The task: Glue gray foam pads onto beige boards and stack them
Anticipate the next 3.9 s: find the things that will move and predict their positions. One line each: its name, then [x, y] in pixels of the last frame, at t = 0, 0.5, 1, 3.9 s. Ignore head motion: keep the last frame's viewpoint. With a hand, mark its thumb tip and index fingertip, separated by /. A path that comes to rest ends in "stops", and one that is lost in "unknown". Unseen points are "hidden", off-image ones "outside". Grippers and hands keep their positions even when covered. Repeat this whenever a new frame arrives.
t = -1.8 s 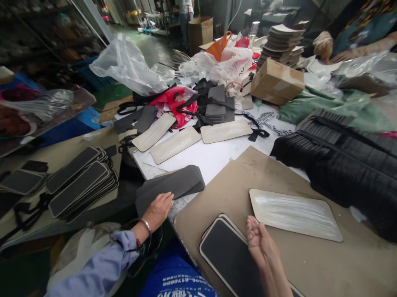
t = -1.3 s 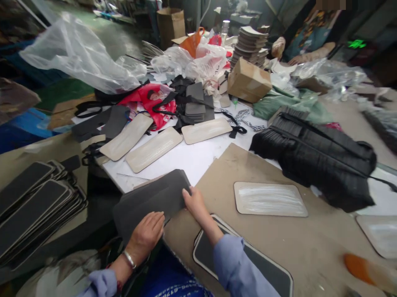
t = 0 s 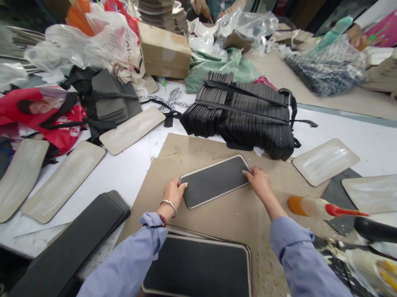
beige board: [216, 181] [216, 181] [215, 180] [210, 192]
gray foam pad: [216, 181] [216, 181] [217, 179] [210, 189]
left hand: [185, 184]/[182, 189] [186, 183]/[182, 189] [182, 184]/[179, 182] [167, 185]/[162, 190]

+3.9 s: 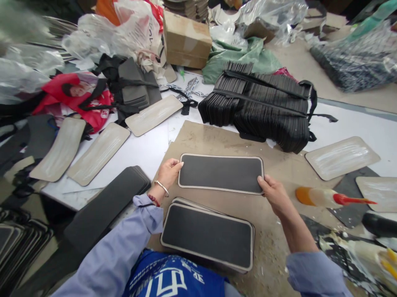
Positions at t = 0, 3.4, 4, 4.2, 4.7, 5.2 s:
beige board: [221, 174] [207, 236] stops
gray foam pad: [221, 173] [207, 236] stops
beige board: hidden [247, 166] [206, 168] stops
gray foam pad: hidden [94, 198] [97, 209] [94, 209] [92, 206] [86, 208]
left hand: [185, 163]/[180, 167] [109, 221]/[108, 214] [93, 206]/[94, 197] [89, 203]/[95, 197] [59, 200]/[69, 200] [89, 225]/[93, 219]

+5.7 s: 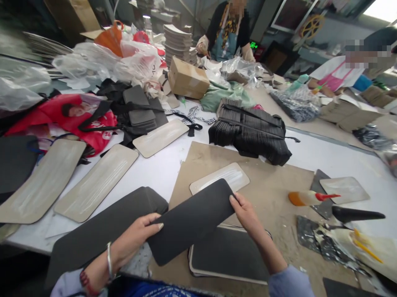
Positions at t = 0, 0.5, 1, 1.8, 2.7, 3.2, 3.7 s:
beige board: [221, 177] [221, 177] [221, 177] [222, 185] [218, 187] stops
gray foam pad: [191, 221] [218, 188] [219, 188] [220, 187] [217, 188] stops
left hand: [167, 226]/[168, 227] [195, 187]/[194, 191] stops
right hand: [230, 196]/[226, 200] [241, 175]/[244, 177] [243, 175]/[245, 178] [242, 175]/[244, 177] [242, 175]/[247, 178] [242, 175]/[248, 175] [243, 175]/[246, 180]

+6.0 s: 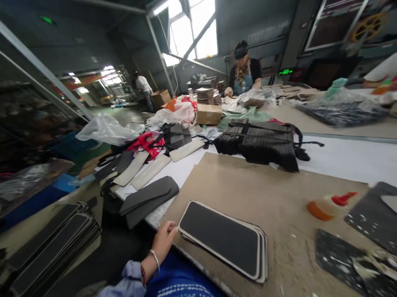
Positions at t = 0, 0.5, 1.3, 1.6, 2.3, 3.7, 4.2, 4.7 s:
gray foam pad: [146, 195] [146, 195] [137, 191] [144, 191] [196, 180] [205, 181] [211, 184] [211, 184]
left hand: [175, 229]/[174, 227] [168, 206]/[169, 204] [143, 193]/[147, 193] [150, 196]/[153, 194] [176, 176]/[176, 178] [184, 178]/[182, 177] [189, 178]/[187, 177] [190, 177]/[188, 177]

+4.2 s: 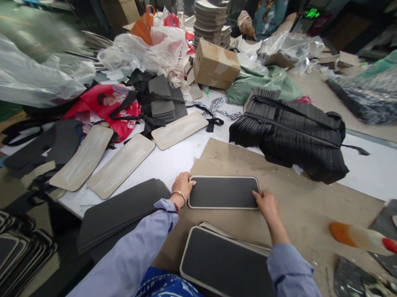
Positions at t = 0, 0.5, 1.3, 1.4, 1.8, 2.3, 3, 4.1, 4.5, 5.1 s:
left hand: [193, 182]/[190, 181] [194, 181]/[191, 181] [203, 208]/[205, 189] [202, 209]/[205, 191] [202, 208]/[204, 191] [202, 208]/[204, 191] [202, 209]/[204, 195] [196, 210]/[203, 204] [198, 210]/[203, 205] [216, 205]/[220, 189]
right hand: [255, 192]/[257, 198] [254, 192]/[257, 198] [254, 193]/[257, 197] [254, 193]/[257, 197] [254, 193]/[257, 197] [254, 193]/[257, 197] [254, 193]/[256, 197] [253, 193]/[257, 196] [267, 193]/[269, 196] [237, 189]/[243, 176]

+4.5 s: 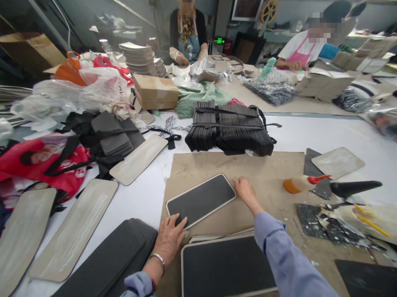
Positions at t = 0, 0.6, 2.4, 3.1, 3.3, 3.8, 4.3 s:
left hand: [182, 229]/[186, 220] [198, 214]/[197, 197] [192, 262]/[185, 245] [190, 263]/[190, 260] [190, 263]/[189, 260] [190, 263]/[186, 257] [189, 261]/[185, 256]
right hand: [235, 181]/[237, 183] [211, 190]/[213, 176] [273, 258]/[272, 251] [268, 247]/[267, 249] [267, 247]/[266, 248] [273, 250]/[275, 253] [271, 252]/[275, 254]

